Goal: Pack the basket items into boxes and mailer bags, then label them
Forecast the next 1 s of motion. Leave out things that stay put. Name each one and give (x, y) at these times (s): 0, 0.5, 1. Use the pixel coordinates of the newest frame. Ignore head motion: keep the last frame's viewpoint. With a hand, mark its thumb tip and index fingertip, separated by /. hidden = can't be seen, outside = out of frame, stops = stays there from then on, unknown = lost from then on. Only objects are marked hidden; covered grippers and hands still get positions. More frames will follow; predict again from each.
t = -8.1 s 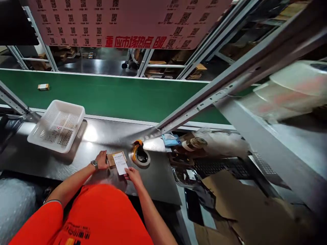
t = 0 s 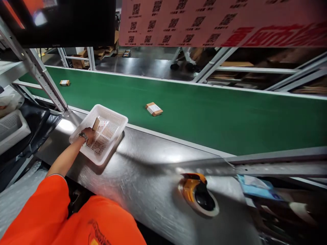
small brown folding cardboard box: hidden (129, 133) (163, 207)

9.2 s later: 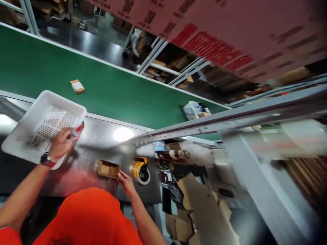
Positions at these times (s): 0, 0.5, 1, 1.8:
small red and white product packet: (77, 131) (112, 172) (106, 169) (104, 166)
left hand: (73, 137)/(74, 132) (110, 170)/(110, 170) (107, 170)/(107, 165) (101, 171)/(95, 166)
right hand: (117, 174)/(117, 172) (116, 174)/(117, 176) (110, 176)/(108, 174) (108, 170)/(108, 160)

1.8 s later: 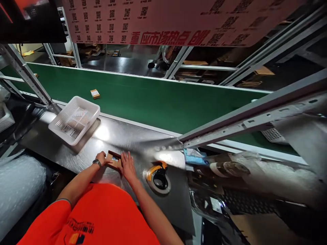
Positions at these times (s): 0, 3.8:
small brown folding cardboard box: (114, 161) (119, 166)
orange tape dispenser: (158, 178) (131, 177)
left hand: (111, 163)/(106, 157) (113, 156)/(110, 152)
right hand: (119, 164)/(120, 155) (130, 180)/(132, 174)

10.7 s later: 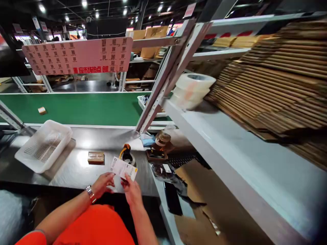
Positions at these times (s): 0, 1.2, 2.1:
white shipping label: (124, 169) (113, 173) (113, 172)
left hand: (115, 173)/(114, 175) (115, 181)/(113, 181) (118, 178)/(115, 178)
right hand: (122, 173)/(122, 175) (122, 172)/(119, 173) (119, 185)/(116, 186)

